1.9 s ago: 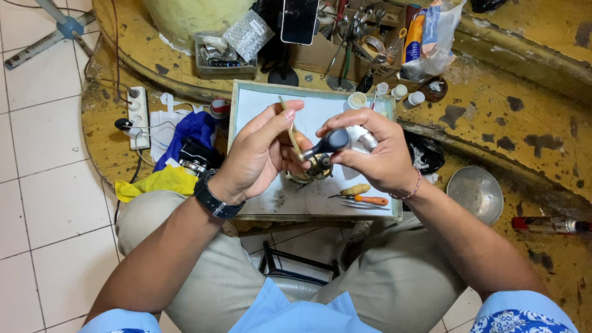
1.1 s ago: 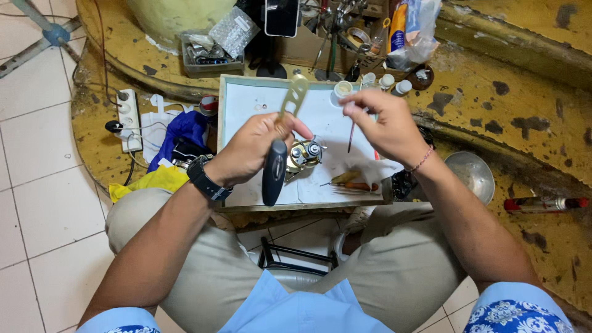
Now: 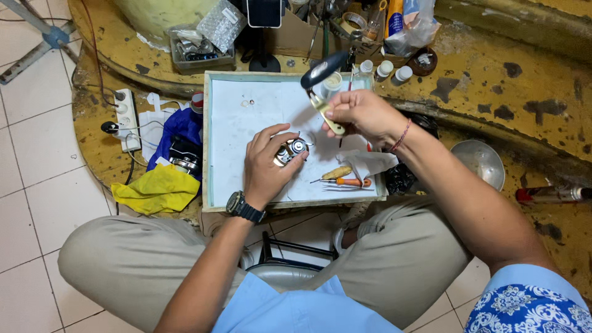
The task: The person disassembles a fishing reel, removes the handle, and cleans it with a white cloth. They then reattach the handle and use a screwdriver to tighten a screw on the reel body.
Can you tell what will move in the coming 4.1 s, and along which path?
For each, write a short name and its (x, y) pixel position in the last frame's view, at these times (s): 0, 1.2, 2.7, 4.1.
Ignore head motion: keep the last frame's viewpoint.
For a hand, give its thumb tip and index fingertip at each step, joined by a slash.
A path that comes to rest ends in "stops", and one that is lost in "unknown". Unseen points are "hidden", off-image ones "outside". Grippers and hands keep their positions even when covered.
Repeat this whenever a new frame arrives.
gold reel handle with black knob: (319, 91) (286, 113) stops
left hand: (305, 153)/(297, 136) (300, 153)/(294, 141) (301, 166)/(284, 145) (302, 157)/(296, 145)
right hand: (325, 115)/(326, 113) (304, 148)/(304, 147) (301, 149)/(306, 150) (324, 114)/(317, 114)

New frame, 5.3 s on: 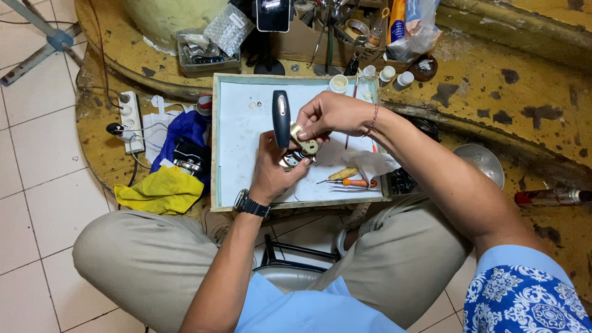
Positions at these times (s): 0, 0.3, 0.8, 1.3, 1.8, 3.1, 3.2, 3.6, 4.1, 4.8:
gold reel handle with black knob: (287, 125) (290, 119) (302, 104) (293, 120) (288, 118) (286, 122) (287, 122) (287, 119) stops
left hand: (307, 161)/(298, 150) (311, 161)/(300, 154) (306, 163)/(293, 149) (306, 163)/(289, 150) (305, 164)/(287, 151) (310, 172)/(282, 143) (305, 169)/(276, 142) (282, 175)/(273, 138) (300, 177)/(265, 150) (292, 177)/(266, 170)
right hand: (298, 141)/(300, 137) (300, 140)/(300, 136) (308, 125)/(306, 122) (300, 143)/(297, 140) (303, 140)/(297, 137) (294, 144)/(302, 142) stops

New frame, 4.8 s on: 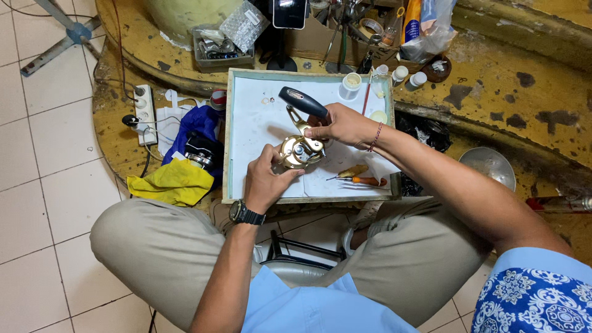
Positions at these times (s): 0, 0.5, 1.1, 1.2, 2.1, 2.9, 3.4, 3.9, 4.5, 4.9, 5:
gold reel handle with black knob: (299, 111) (308, 109) (319, 104) (318, 104) (340, 103) (332, 187) (308, 180) (290, 156) (285, 148) (280, 138) (280, 136)
gold fishing reel body: (300, 152) (304, 152) (308, 154) (307, 154) (302, 157) (301, 161) (300, 163) (297, 166) (295, 164) stops
left hand: (302, 171)/(277, 163) (325, 164)/(299, 135) (325, 148)/(314, 141) (324, 149)/(314, 143) (314, 155)/(307, 147) (315, 183)/(307, 149) (318, 181)/(301, 155) (301, 165)/(290, 145) (295, 154)/(289, 142) (291, 150)/(274, 130) (292, 154)/(273, 132)
right hand: (303, 137)/(312, 136) (310, 134)/(315, 132) (312, 136)/(318, 134) (312, 137)/(319, 135) (314, 146)/(318, 147) (309, 148)/(317, 143) (305, 150)/(307, 147) (308, 143)/(310, 144) (309, 154)/(307, 146) stops

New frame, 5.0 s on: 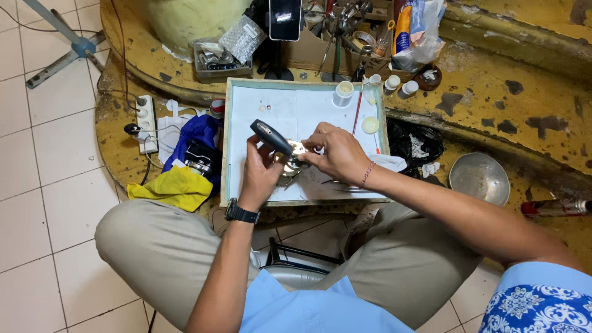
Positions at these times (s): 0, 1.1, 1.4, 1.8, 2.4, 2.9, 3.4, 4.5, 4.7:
gold reel handle with black knob: (276, 141) (287, 123) (287, 126) (286, 128) (288, 123) stops
small metal nut: (268, 107) hidden hidden hidden hidden hidden hidden (294, 156) (293, 157)
left hand: (288, 158)/(270, 137) (279, 173)/(279, 146) (273, 162)/(280, 145) (290, 140)/(296, 147) (307, 141)/(293, 143) (304, 140)/(292, 142) (307, 141)/(292, 144) (299, 138)/(291, 143) (301, 139)/(292, 144)
right hand: (303, 154)/(307, 149) (300, 157)/(311, 155) (300, 159)/(311, 155) (299, 158)/(309, 154) (303, 158)/(311, 155) (294, 118)/(289, 111) (274, 108)/(278, 103) (306, 155)/(299, 157) (306, 154)/(300, 156)

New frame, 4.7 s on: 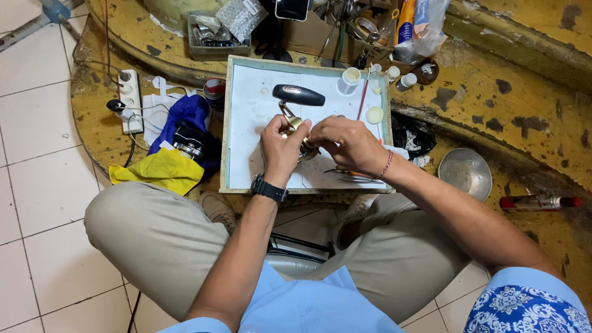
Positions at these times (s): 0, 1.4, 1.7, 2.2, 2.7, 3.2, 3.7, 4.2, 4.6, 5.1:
gold reel handle with black knob: (291, 105) (293, 103) (295, 101) (297, 93) stops
small metal nut: (307, 142) (311, 140) (314, 135) stops
right hand: (315, 141)/(310, 143) (318, 142)/(312, 141) (319, 135)/(314, 133) stops

